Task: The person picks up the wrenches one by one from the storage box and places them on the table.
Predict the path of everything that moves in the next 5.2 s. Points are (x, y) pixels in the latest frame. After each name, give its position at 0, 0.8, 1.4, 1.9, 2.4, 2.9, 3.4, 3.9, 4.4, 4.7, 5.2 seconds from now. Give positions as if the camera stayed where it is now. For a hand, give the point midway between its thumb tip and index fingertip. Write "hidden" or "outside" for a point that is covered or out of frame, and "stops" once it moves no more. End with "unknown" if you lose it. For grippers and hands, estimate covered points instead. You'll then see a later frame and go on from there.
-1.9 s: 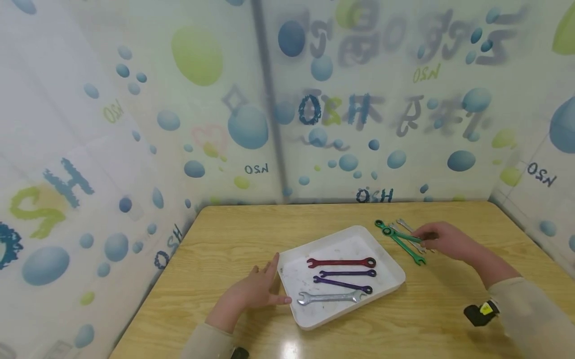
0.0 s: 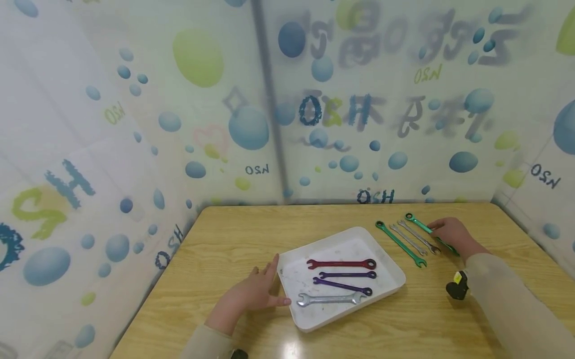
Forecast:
right hand: (427, 232) (429, 228) (417, 227) (395, 237) (369, 249) (341, 271) (325, 291) (323, 302) (322, 304) stops

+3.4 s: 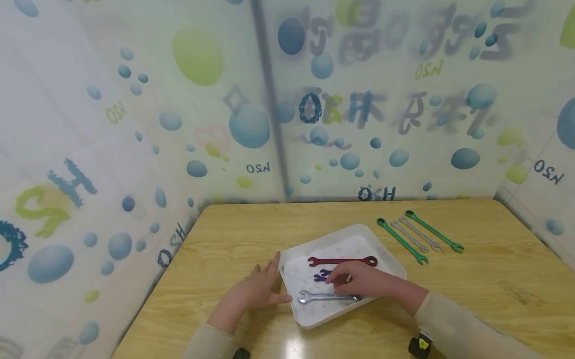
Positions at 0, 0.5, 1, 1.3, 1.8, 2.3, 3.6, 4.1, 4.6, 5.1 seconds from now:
large silver wrench: (330, 296) (330, 296) (330, 298) (331, 298) (331, 302) (335, 288) (399, 270) (433, 283) (458, 295) (462, 293)
right hand: (326, 288) (324, 299) (323, 302) (324, 302) (324, 305) (328, 292) (393, 274) (426, 286) (447, 293) (450, 289)

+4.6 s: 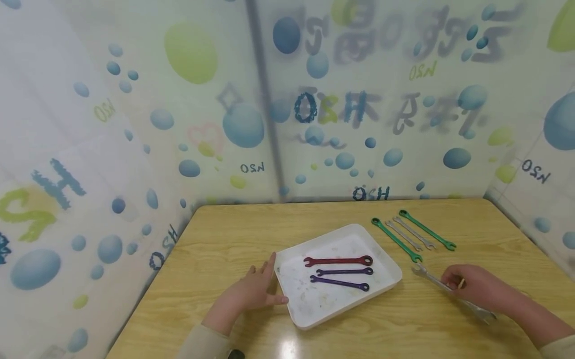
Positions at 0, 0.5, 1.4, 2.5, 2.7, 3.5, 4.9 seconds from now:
right hand: (441, 291) (444, 287) (441, 289) (403, 267) (389, 269) (345, 279) (333, 287)

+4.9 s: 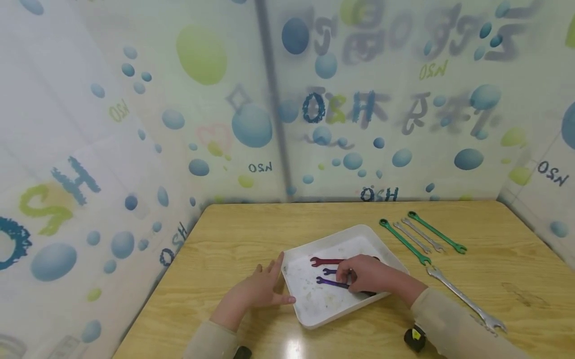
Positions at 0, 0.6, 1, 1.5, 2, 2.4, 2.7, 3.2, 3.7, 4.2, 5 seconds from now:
purple combination wrench: (346, 285) (347, 285) (348, 284) (359, 269) (376, 265) (402, 264) (422, 269) (458, 277) (470, 281) stops
right hand: (339, 288) (341, 286) (340, 286) (350, 270) (368, 264) (393, 265) (414, 268) (448, 275) (460, 277) (460, 279) (455, 278)

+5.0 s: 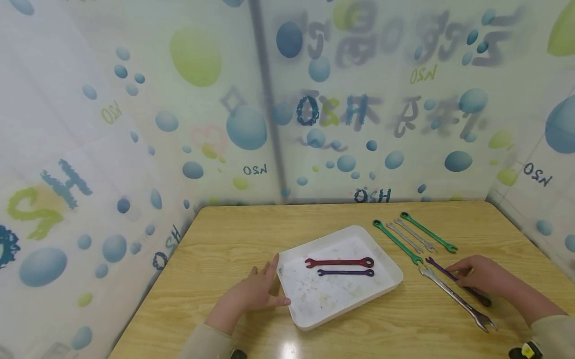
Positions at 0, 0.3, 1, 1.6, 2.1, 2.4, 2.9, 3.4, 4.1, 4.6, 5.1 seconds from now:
right hand: (447, 277) (446, 275) (424, 269) (388, 265) (366, 265) (354, 270) (343, 274) (338, 275) stops

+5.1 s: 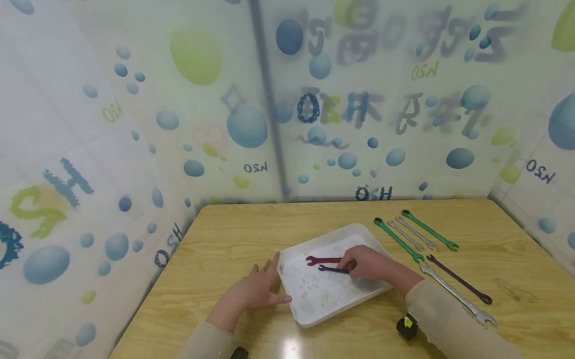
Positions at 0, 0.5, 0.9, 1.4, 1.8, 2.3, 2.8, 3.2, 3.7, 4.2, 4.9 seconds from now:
purple combination wrench: (348, 271) (352, 272) (356, 268) (373, 262) (394, 261) (426, 269) (462, 274) (471, 275) stops
right hand: (339, 275) (345, 273) (350, 269) (366, 262) (387, 261) (417, 268) (452, 272) (463, 272) stops

